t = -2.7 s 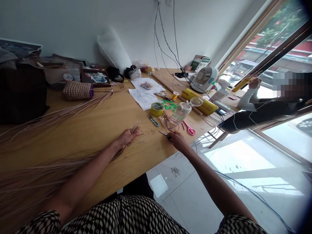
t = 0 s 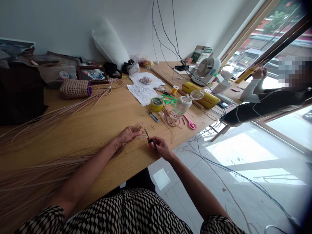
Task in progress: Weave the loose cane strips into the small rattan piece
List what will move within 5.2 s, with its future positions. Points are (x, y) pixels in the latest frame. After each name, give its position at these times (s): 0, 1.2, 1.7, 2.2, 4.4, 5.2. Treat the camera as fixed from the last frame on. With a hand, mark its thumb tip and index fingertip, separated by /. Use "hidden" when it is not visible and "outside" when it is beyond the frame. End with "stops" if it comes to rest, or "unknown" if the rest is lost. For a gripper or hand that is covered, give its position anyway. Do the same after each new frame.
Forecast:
left hand: (144, 132)/(136, 134) (143, 131)/(139, 136) (143, 130)/(140, 135) (144, 133)/(142, 138) (141, 128)/(140, 138) (145, 131)/(144, 137)

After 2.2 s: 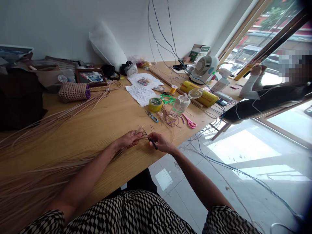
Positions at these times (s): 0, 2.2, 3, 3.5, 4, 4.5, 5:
black-handled scissors: (150, 139) (151, 138) (151, 138) (154, 138) (149, 128) (148, 128) (159, 131)
woven rattan piece with long loose cane strips: (73, 167) (72, 168) (73, 168) (70, 169) (63, 175) (36, 187) (31, 190)
left hand: (143, 133)/(141, 138) (140, 129)/(139, 139) (144, 132)/(143, 138) (140, 126)/(140, 134) (137, 124)/(146, 133) (142, 130)/(141, 134) (136, 140)/(135, 137)
right hand: (147, 145)/(148, 140) (147, 143)/(149, 138) (148, 142)/(150, 139) (149, 140)/(150, 136) (142, 131)/(144, 125) (143, 129)/(146, 125) (153, 130)/(155, 127)

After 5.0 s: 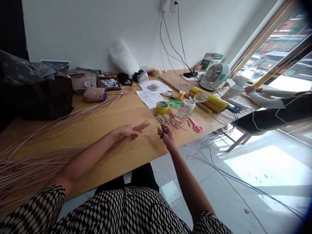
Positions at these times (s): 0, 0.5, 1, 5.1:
black-handled scissors: (163, 129) (154, 139) (153, 139) hidden
woven rattan piece with long loose cane strips: (63, 158) (63, 155) (71, 158) (59, 144)
left hand: (142, 134)/(141, 133) (140, 120)/(138, 127) (143, 128)/(140, 132) (61, 143)/(58, 137)
right hand: (158, 127)/(160, 126) (149, 139)/(150, 137) (148, 140)/(150, 138) unknown

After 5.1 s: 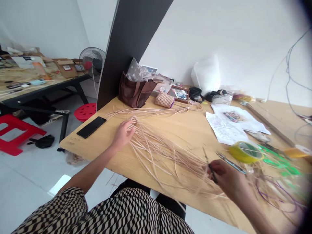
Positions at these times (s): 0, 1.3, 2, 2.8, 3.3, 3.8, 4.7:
black-handled scissors: hidden (238, 174) (263, 194) stops
woven rattan piece with long loose cane strips: (136, 130) (133, 125) (164, 108) (177, 110) (185, 108) (180, 105) (178, 107)
left hand: (138, 130)/(136, 124) (131, 125)/(129, 118) (155, 119)/(159, 99) (176, 120)/(174, 113) (187, 120)/(185, 111) (184, 112)/(182, 113) (192, 117)/(185, 117)

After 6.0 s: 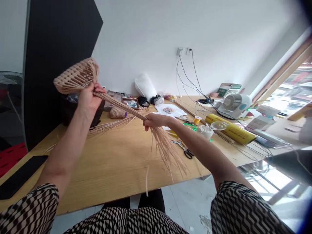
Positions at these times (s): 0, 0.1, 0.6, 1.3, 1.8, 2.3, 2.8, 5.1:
woven rattan piece with long loose cane strips: (79, 77) (69, 77) (56, 95) (55, 107) (88, 73) (121, 85) (85, 81) (58, 159)
left hand: (96, 82)/(94, 82) (86, 80)/(84, 80) (69, 98)/(67, 96) (69, 103)/(68, 105) (102, 73)/(100, 79) (131, 91)/(128, 94) (103, 76)/(102, 84) (151, 159)/(155, 146)
right hand: (145, 125)/(147, 131) (148, 126)/(150, 132) (150, 140)/(152, 142) (155, 148)/(155, 150) (156, 140)/(154, 135) (128, 111)/(126, 100) (131, 105)/(130, 107) unknown

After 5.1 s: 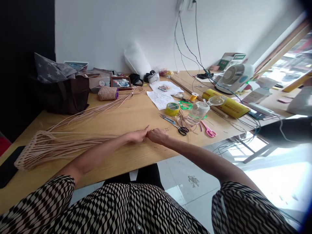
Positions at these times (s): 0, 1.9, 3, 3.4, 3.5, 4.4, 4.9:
black-handled scissors: (181, 129) (181, 129) (179, 129) (180, 130) (180, 129) (156, 133) (160, 137)
woven rattan piece with long loose cane strips: (41, 148) (48, 142) (79, 144) (66, 145) (65, 145) (66, 142) (68, 143)
left hand: (145, 140)/(149, 126) (149, 136)/(149, 137) (147, 128)/(144, 133) (148, 128)/(145, 132) (148, 128)/(146, 131) (150, 131)/(144, 132) (151, 131)/(147, 135)

